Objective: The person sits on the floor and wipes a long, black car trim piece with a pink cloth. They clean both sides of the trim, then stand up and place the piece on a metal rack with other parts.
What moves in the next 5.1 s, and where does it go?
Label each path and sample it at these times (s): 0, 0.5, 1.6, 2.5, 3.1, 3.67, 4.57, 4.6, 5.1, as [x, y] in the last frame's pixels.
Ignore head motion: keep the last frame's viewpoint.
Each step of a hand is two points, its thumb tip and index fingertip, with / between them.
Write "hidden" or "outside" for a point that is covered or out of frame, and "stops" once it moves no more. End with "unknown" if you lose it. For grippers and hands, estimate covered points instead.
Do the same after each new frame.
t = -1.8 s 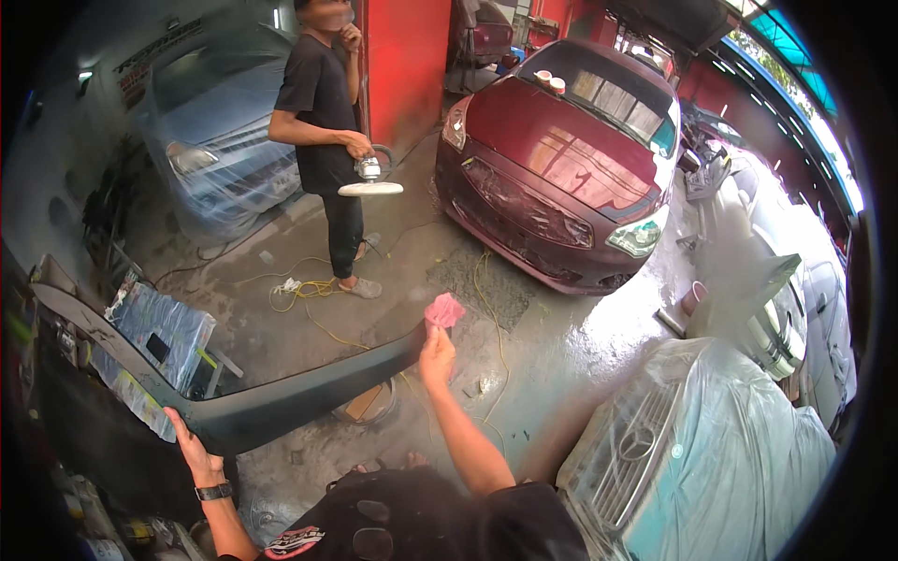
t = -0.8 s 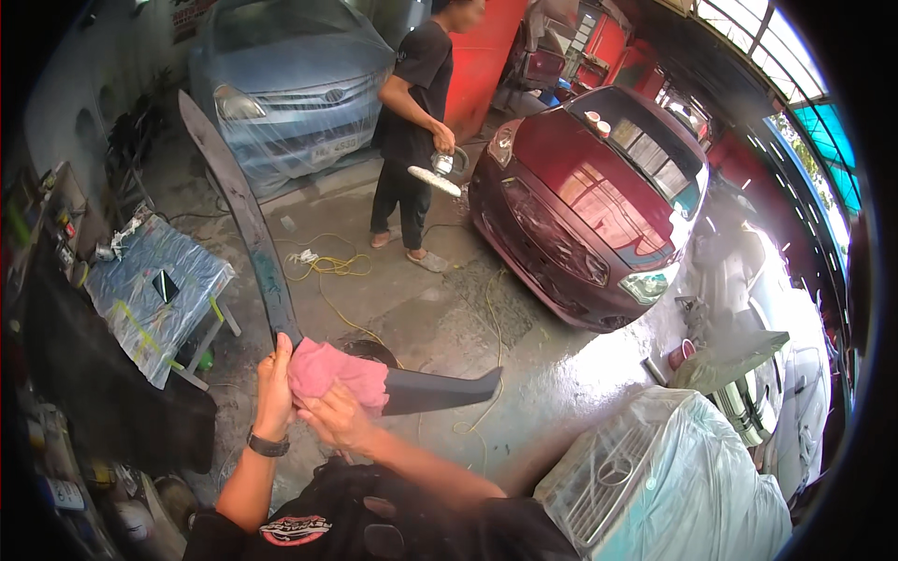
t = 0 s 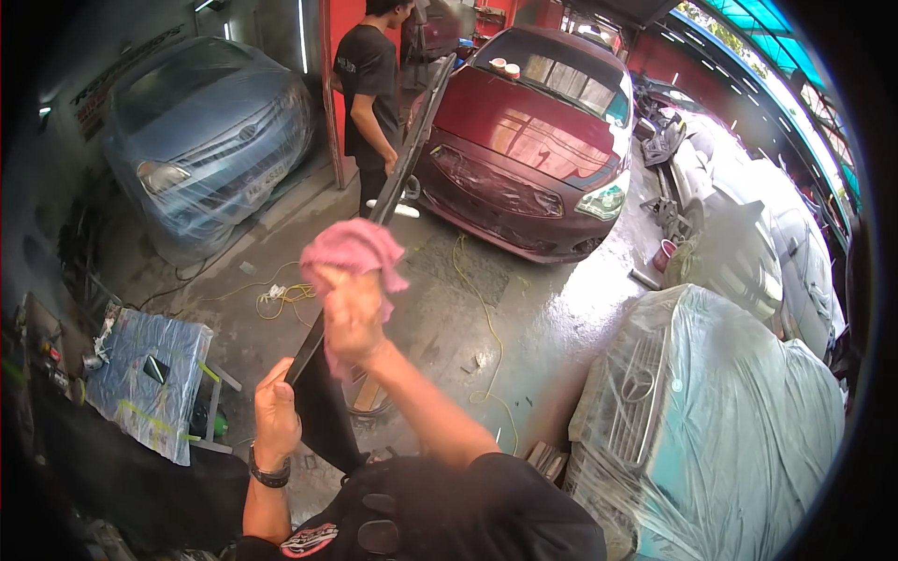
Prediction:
long L-shaped black car trim: [317, 379] [310, 260] [327, 360] [323, 380] [252, 316] [275, 244] [256, 290] [255, 285] [217, 304]
pink cloth: [356, 255] [272, 344] [366, 229] [322, 300] [281, 338] [297, 325] [299, 322] [294, 318] [268, 335]
left hand: [282, 385]/[300, 360] [206, 376]/[250, 342] [323, 402]/[321, 388] [313, 394]/[320, 376] [199, 368]/[273, 321] [274, 374]/[297, 328] [241, 322]/[262, 288] [259, 312]/[264, 288] [176, 294]/[193, 284]
right hand: [329, 297]/[318, 271] [264, 410]/[242, 374] [384, 184]/[405, 164] [322, 266]/[337, 263] [273, 356]/[271, 321] [289, 265]/[287, 286] [279, 378]/[277, 315] [277, 375]/[273, 314] [252, 386]/[269, 327]

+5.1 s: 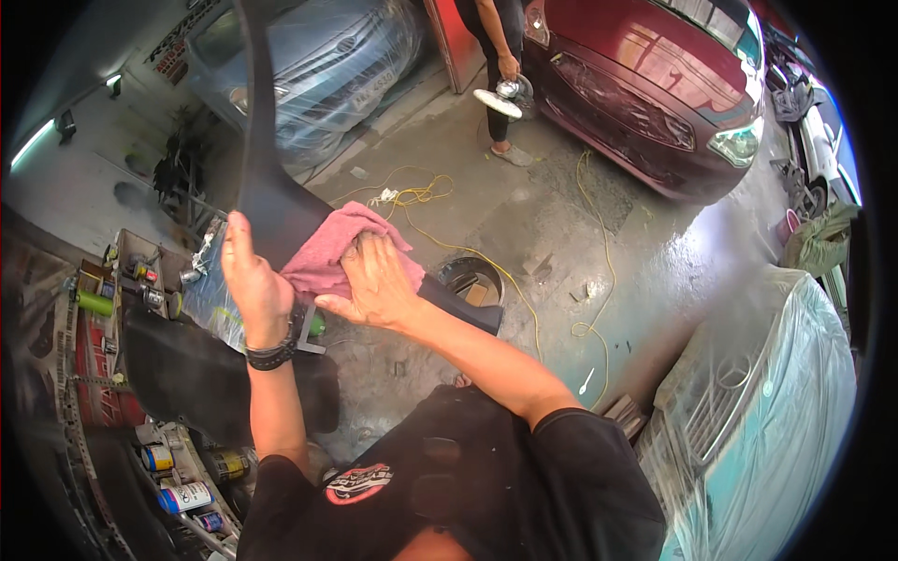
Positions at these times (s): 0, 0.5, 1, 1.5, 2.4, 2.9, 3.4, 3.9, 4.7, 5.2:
long L-shaped black car trim: [281, 222] [275, 187] [205, 205] [188, 264] [249, 215] [246, 168] [264, 120] [275, 91] [271, 64] [265, 71]
pink cloth: [344, 250] [332, 219] [458, 275] [497, 293] [264, 208] [272, 22] [269, 62] outside [281, 67] [274, 46]
left hand: [234, 217]/[254, 203] [232, 188]/[251, 173] [140, 196]/[164, 177] [124, 272]/[139, 248] [231, 224]/[238, 213] [232, 175]/[241, 167] [248, 123]/[258, 118] [262, 93]/[274, 92] [262, 72]/[268, 66] [254, 66]/[271, 60]
right hand: [321, 304]/[345, 242] [312, 270]/[324, 212] [446, 302]/[460, 272] [498, 278]/[487, 276] [255, 231]/[254, 209] [245, 40]/[260, 44] [268, 73]/[259, 60] outside [266, 76]/[272, 70] [260, 61]/[277, 45]

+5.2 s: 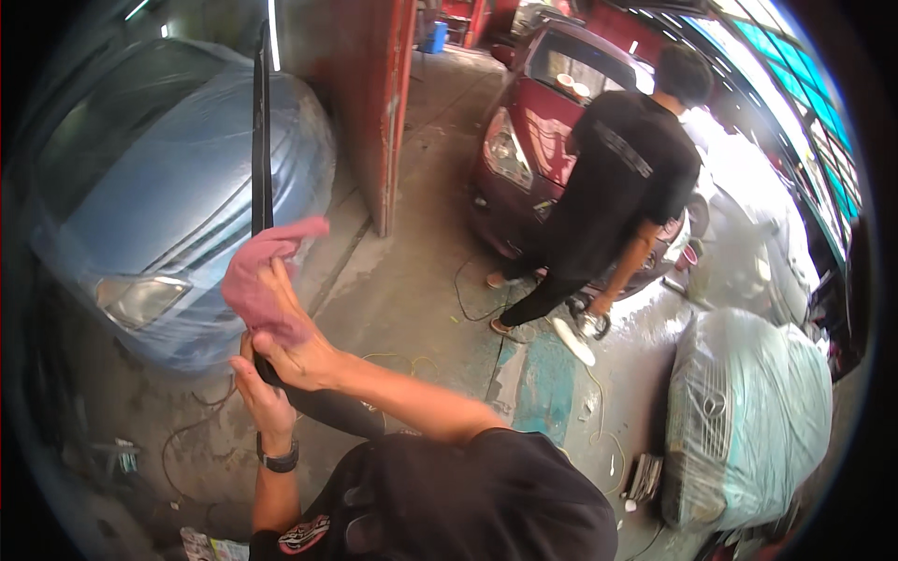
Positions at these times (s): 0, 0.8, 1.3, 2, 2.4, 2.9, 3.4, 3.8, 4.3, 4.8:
long L-shaped black car trim: [269, 367] [262, 280] [223, 315] [194, 337] [133, 334] [152, 340] [162, 354] [149, 359] [157, 417] outside
pink cloth: [264, 280] [300, 313] [371, 345] [340, 365] [430, 339] [479, 349] [443, 398] [524, 470] hidden hidden
left hand: [231, 355]/[256, 317] [279, 330]/[285, 302] [162, 311]/[177, 283] [119, 331]/[141, 298] [46, 332]/[65, 302] [85, 348]/[96, 319] [92, 353]/[105, 330] [86, 345]/[96, 325] [117, 441]/[116, 415] unknown
right hand: [253, 347]/[259, 269] [296, 378]/[274, 315] [353, 373]/[365, 331] [320, 400]/[330, 344] [435, 338]/[416, 353] [508, 341]/[475, 331] [457, 386]/[443, 411] [521, 470]/[524, 475] [506, 428]/[511, 430] [298, 339]/[264, 451]

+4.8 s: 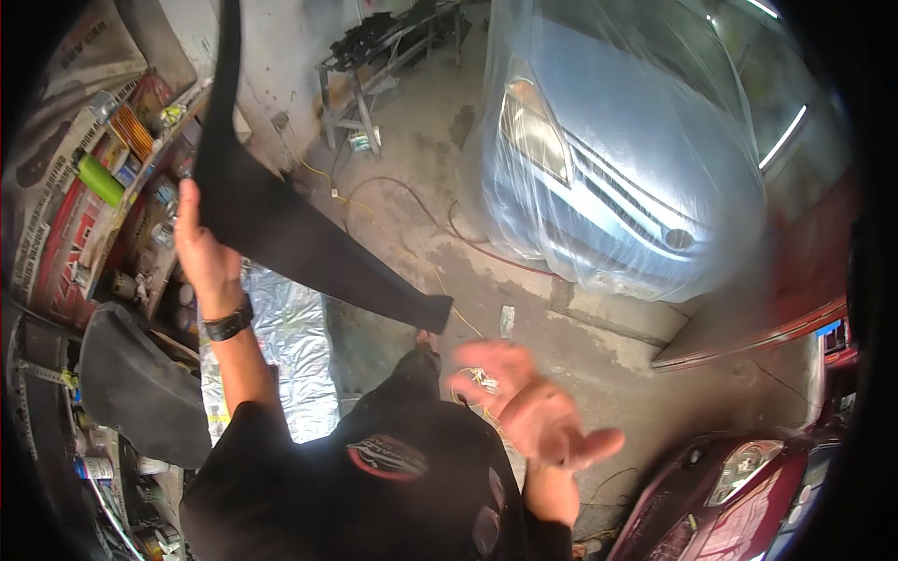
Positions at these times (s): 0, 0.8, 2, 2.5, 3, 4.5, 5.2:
long L-shaped black car trim: [250, 208] [191, 176] [231, 345] [213, 198] [353, 30] [423, 8] [446, 15]
left hand: [186, 187]/[210, 166] [149, 185]/[155, 168] [171, 343]/[160, 371] [173, 208]/[171, 202] [344, 31]/[341, 31] [372, 13]/[391, 24] [428, 17]/[409, 16]
right hand: [632, 436]/[498, 423] [417, 73]/[318, 68] [287, 242]/[296, 238] [345, 158]/[349, 163] [377, 61]/[379, 44] [423, 4]/[427, 8] [447, 17]/[447, 14]

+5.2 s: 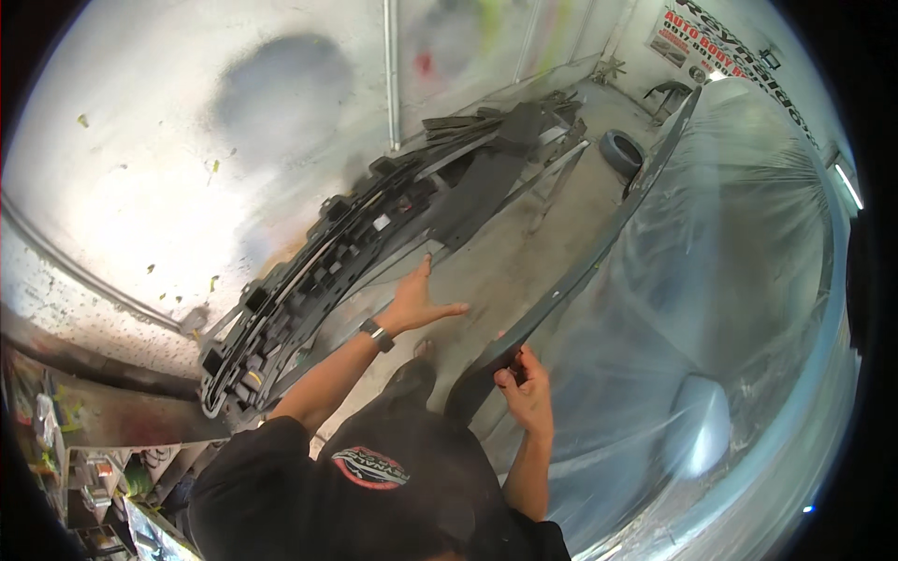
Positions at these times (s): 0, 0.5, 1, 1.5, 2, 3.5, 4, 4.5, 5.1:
long L-shaped black car trim: [502, 351] [561, 261] [573, 230] [592, 203] [601, 190] [598, 206] [586, 199] [580, 200] [574, 193]
flat black plastic panel: [491, 175] [510, 144] [512, 143] [502, 151] [506, 147] [558, 145] [558, 133] stops
left hand: [461, 312]/[426, 255] [524, 186]/[491, 161] [529, 175]/[511, 169] [518, 176]/[500, 174] [522, 164]/[505, 166] [566, 130]/[551, 129] [505, 148]/[486, 137] [371, 264]/[308, 233] [299, 244]/[290, 286]
right hand: [495, 374]/[508, 345] [558, 267]/[561, 246] [570, 239]/[572, 222] [594, 208]/[590, 203] [603, 196]/[601, 187] [604, 210]/[607, 201] [589, 206]/[590, 199] [590, 197]/[589, 192] [584, 188]/[584, 186]

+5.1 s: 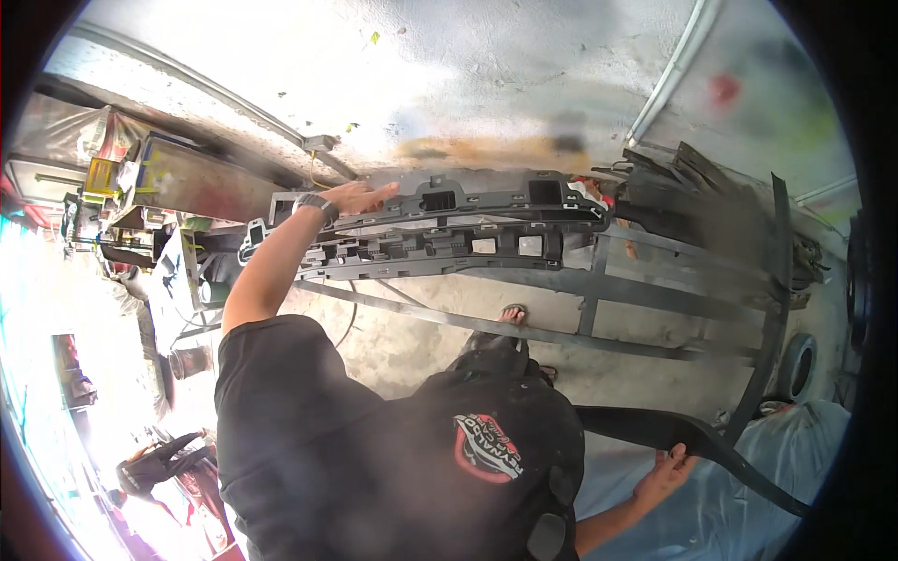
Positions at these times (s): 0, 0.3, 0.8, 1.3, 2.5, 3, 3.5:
long L-shaped black car trim: [676, 431] [671, 430] [664, 443] [681, 456] [671, 502] [675, 524] [665, 542]
black plastic grille frame: [421, 227] [427, 227] [457, 216] [636, 202] [704, 324] [702, 314] [707, 323]
left hand: [395, 189]/[373, 212] [400, 193]/[377, 231] [426, 156]/[412, 189] [699, 134]/[670, 158] [754, 233]/[748, 276] [740, 248]/[730, 285] [744, 254]/[738, 289]
right hand: [681, 447]/[691, 436] [679, 448]/[690, 439] [664, 458]/[681, 450] [675, 469]/[690, 460] [667, 511]/[677, 508] [673, 535]/[678, 533] [661, 553]/[666, 552]

